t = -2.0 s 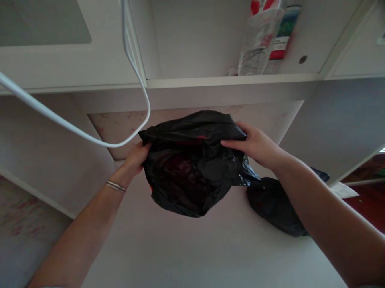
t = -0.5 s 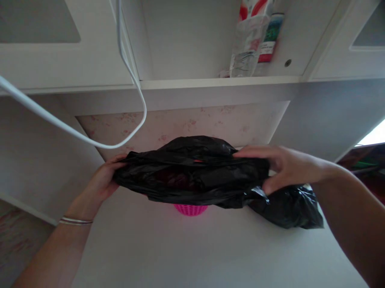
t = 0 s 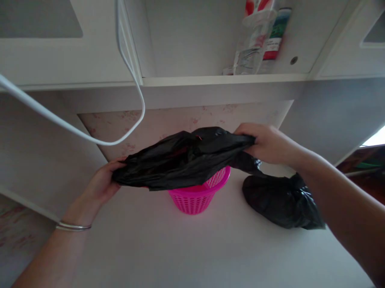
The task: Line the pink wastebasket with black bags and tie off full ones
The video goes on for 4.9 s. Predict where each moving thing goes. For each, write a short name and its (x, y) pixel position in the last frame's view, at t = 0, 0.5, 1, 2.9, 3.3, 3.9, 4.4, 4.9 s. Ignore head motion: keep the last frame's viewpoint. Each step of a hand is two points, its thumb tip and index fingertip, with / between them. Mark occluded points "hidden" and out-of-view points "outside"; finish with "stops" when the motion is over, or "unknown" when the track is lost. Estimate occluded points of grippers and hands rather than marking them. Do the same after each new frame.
empty black plastic bag: (183, 160) (162, 173) (186, 173) hidden hidden (196, 195) (200, 191) (199, 207)
left hand: (128, 167)/(130, 158) (124, 170)/(126, 161) (144, 170)/(151, 168) unknown
right hand: (241, 148)/(234, 146) (202, 177)/(199, 175) (242, 163)/(244, 167) unknown

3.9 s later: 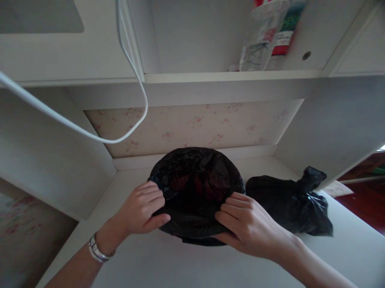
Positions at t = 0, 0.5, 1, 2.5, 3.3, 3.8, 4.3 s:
empty black plastic bag: (196, 194) (200, 191) (198, 207) (196, 209) (196, 206) (196, 205) (198, 202)
left hand: (169, 215)/(160, 214) (192, 263)/(198, 242) (167, 215)/(173, 219) (165, 217)/(167, 216) (165, 217)/(166, 215) (152, 235)/(163, 229) (153, 242)/(152, 236)
right hand: (212, 229)/(224, 227) (187, 252)/(190, 240) (226, 208)/(236, 226) (230, 219)/(225, 222) (232, 212)/(228, 219) (241, 212)/(230, 209) (258, 218)/(257, 226)

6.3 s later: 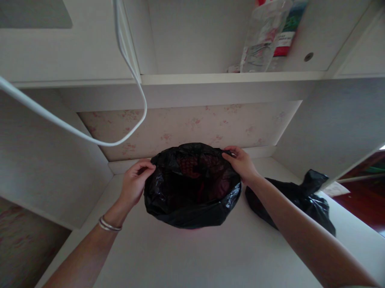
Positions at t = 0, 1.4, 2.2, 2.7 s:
empty black plastic bag: (192, 186) (192, 184) (188, 180) (180, 189)
left hand: (156, 168)/(153, 169) (160, 151)/(157, 149) (154, 144)/(153, 141) unknown
right hand: (222, 154)/(223, 150) (215, 143)/(213, 140) (214, 142)/(206, 139) (229, 167)/(228, 152)

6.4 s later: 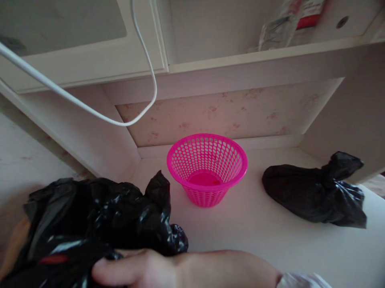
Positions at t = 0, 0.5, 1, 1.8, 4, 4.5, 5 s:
empty black plastic bag: hidden (137, 219) (146, 211) (138, 201) (131, 197) stops
full black trash bag: (314, 194) (314, 194) (314, 194) (314, 194) hidden (361, 174) hidden
pink plastic wastebasket: (207, 170) (207, 170) (207, 170) (207, 170) (209, 175) stops

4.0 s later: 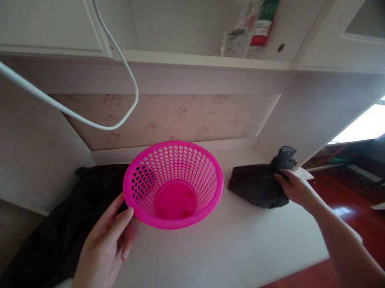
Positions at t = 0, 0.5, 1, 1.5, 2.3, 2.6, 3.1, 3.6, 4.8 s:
full black trash bag: hidden (290, 173) hidden hidden (157, 193) (164, 196) (164, 197) (164, 190) (165, 193)
pink plastic wastebasket: (173, 184) (172, 185) (172, 187) (173, 194) (172, 188) (169, 185) stops
left hand: (134, 210)/(129, 192) (133, 215)/(129, 193) (130, 212)/(129, 191) (129, 210)/(131, 191) (128, 208)/(128, 212) (124, 200)/(126, 196) (130, 158)/(138, 159) unknown

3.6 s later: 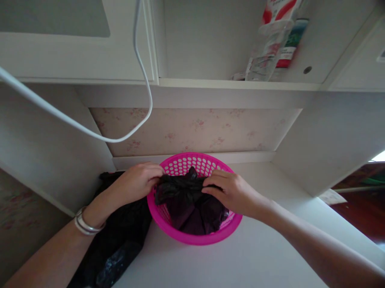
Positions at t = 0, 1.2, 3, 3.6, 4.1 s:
full black trash bag: (192, 204) (193, 207) (195, 219) (198, 212) (197, 203)

